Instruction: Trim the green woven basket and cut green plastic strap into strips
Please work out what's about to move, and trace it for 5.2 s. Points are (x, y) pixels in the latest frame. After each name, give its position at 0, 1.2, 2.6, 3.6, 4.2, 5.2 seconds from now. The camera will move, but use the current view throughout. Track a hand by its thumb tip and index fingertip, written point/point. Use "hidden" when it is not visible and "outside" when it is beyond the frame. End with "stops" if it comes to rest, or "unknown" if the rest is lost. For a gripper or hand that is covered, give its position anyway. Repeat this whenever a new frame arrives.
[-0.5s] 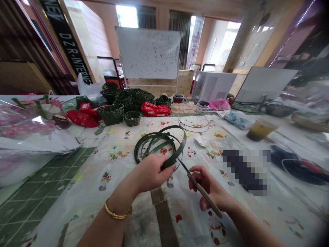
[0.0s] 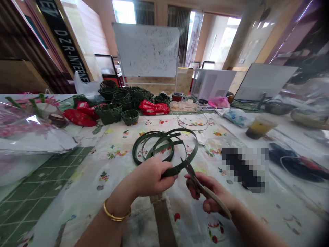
metal scissors: (202, 188) (195, 193) (205, 161) hidden hidden (206, 170)
bunch of short green strap strips: (186, 161) (182, 159) (143, 144) (182, 165) (214, 176) (163, 171)
long coiled green plastic strap: (164, 143) (159, 143) (157, 128) (142, 127) (171, 149) (119, 155)
left hand: (174, 176)/(166, 181) (174, 178)/(165, 183) (141, 134)/(144, 144) (156, 142)/(164, 146) (190, 183)/(187, 194) (133, 134)/(140, 142)
right hand: (206, 212)/(187, 177) (190, 192)/(184, 174) (205, 166)/(203, 159) (197, 179)/(197, 181) (220, 154)/(217, 162) (183, 202)/(188, 207)

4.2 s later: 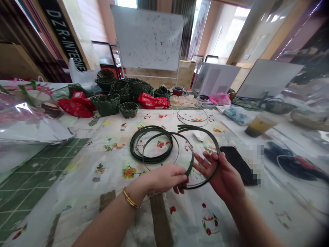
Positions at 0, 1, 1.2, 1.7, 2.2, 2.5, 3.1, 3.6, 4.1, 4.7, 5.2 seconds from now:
bunch of short green strap strips: (212, 172) (161, 166) (159, 170) (162, 184) (163, 167) (171, 181) (169, 178) (171, 183) (175, 202) (161, 146) (133, 176)
long coiled green plastic strap: (170, 144) (115, 148) (116, 148) (131, 141) (134, 143) (135, 146) (135, 144) (137, 145) (150, 148) (139, 148) (146, 125)
left hand: (188, 178)/(184, 189) (131, 127)/(137, 135) (128, 127)/(136, 135) (142, 128)/(144, 150) (145, 133)/(149, 148) (153, 135)/(157, 151) (155, 139)/(152, 161) (150, 139)/(152, 163) (163, 147)/(157, 167) (162, 139)/(168, 158) (79, 113)/(82, 142)
right hand: (220, 151)/(216, 159) (180, 197)/(184, 201) (181, 195)/(166, 206) (173, 203)/(172, 199) (186, 200)/(172, 187) (184, 201)/(173, 197) (180, 183)/(170, 180) (182, 192)/(169, 193) (189, 224)/(179, 217) (180, 190)/(180, 196) (178, 196)/(179, 203)

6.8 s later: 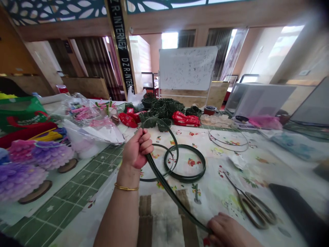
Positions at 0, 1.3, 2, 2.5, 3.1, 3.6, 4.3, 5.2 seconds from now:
metal scissors: (251, 204) (265, 201) (254, 230) (257, 233) (252, 230) (249, 227) (250, 229) (242, 197)
bunch of short green strap strips: (167, 189) (227, 158) (250, 183) (257, 187) (248, 182) (246, 178) (191, 158) (175, 153)
long coiled green plastic strap: (159, 154) (187, 161) (189, 170) (185, 173) (182, 173) (180, 171) (177, 175) (157, 169)
left hand: (143, 130)/(146, 132) (213, 180)/(202, 185) (230, 207)/(213, 204) (234, 211)/(216, 208) (228, 205)/(211, 204) (226, 203)/(209, 202) (226, 202)/(209, 201) (131, 129)/(134, 138)
right hand: (207, 236)/(210, 246) (266, 216)/(249, 187) (250, 245)/(233, 210) outside/(230, 210) (240, 231)/(228, 210) (238, 228)/(234, 205) (235, 225)/(231, 205) (247, 206)/(243, 195)

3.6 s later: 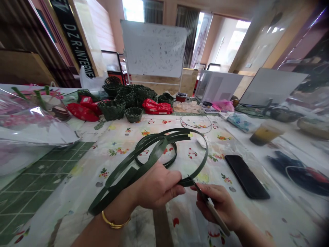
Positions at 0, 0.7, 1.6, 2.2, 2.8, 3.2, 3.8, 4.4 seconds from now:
metal scissors: (207, 201) (207, 203) (205, 171) (206, 174) (206, 173) (203, 179) stops
bunch of short green strap strips: (204, 159) (154, 149) (134, 146) (177, 145) (178, 146) (209, 167) (218, 169) (190, 162)
long coiled green plastic strap: (129, 172) (122, 178) (106, 172) (126, 176) (122, 181) (125, 188) (121, 180) (121, 180)
left hand: (186, 188)/(173, 190) (185, 188)/(172, 190) (58, 123)/(61, 136) (57, 134)/(82, 156) (122, 130)/(121, 145) (156, 146)/(156, 158) (172, 154)/(167, 145) (204, 178)/(198, 184)
right hand: (199, 202)/(195, 185) (197, 201)/(193, 186) (208, 178)/(206, 170) (210, 181)/(205, 171) (209, 178)/(203, 171) (205, 187)/(197, 165) (223, 187)/(210, 183) (195, 201)/(189, 199)

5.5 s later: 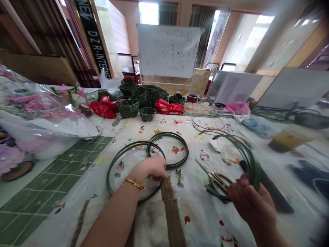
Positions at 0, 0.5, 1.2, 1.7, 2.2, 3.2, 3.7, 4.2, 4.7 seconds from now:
bunch of short green strap strips: (248, 161) (248, 164) (258, 164) (257, 166) (266, 166) (257, 164) (258, 167) (257, 167) (255, 167)
long coiled green plastic strap: (136, 172) (167, 136) (157, 107) (183, 135) (172, 126) (126, 133) stops
long coiled green plastic strap: (168, 150) (168, 150) (168, 150) (168, 150) (168, 150) (168, 150) (167, 147) (151, 129) (176, 135)
left hand: (165, 176)/(160, 177) (167, 146)/(168, 144) (162, 136)/(161, 136) (175, 150)/(178, 153) (166, 141)/(168, 140) (162, 147)/(163, 145) (169, 144)/(168, 145) (131, 118)/(128, 114) (178, 154)/(181, 157)
right hand: (246, 184)/(241, 183) (240, 185)/(235, 182) (249, 180)/(242, 177) (247, 176)/(242, 175) (255, 183)/(246, 180) (247, 183)/(240, 179) (247, 186)/(240, 182) (243, 184)/(238, 180) (246, 180)/(240, 177)

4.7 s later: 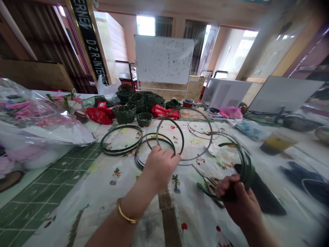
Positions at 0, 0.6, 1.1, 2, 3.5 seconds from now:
bunch of short green strap strips: (246, 170) (244, 171) (246, 171) (253, 171) (233, 168)
long coiled green plastic strap: (172, 141) (171, 154) (170, 153) (174, 152) (186, 155)
left hand: (174, 159)/(177, 162) (182, 171)/(180, 175) (182, 170)/(179, 174) (186, 158)/(185, 163) (209, 190)/(205, 189)
right hand: (238, 183)/(233, 180) (237, 185)/(224, 175) (231, 197)/(219, 182) (231, 183)/(232, 181) (232, 166)/(231, 165)

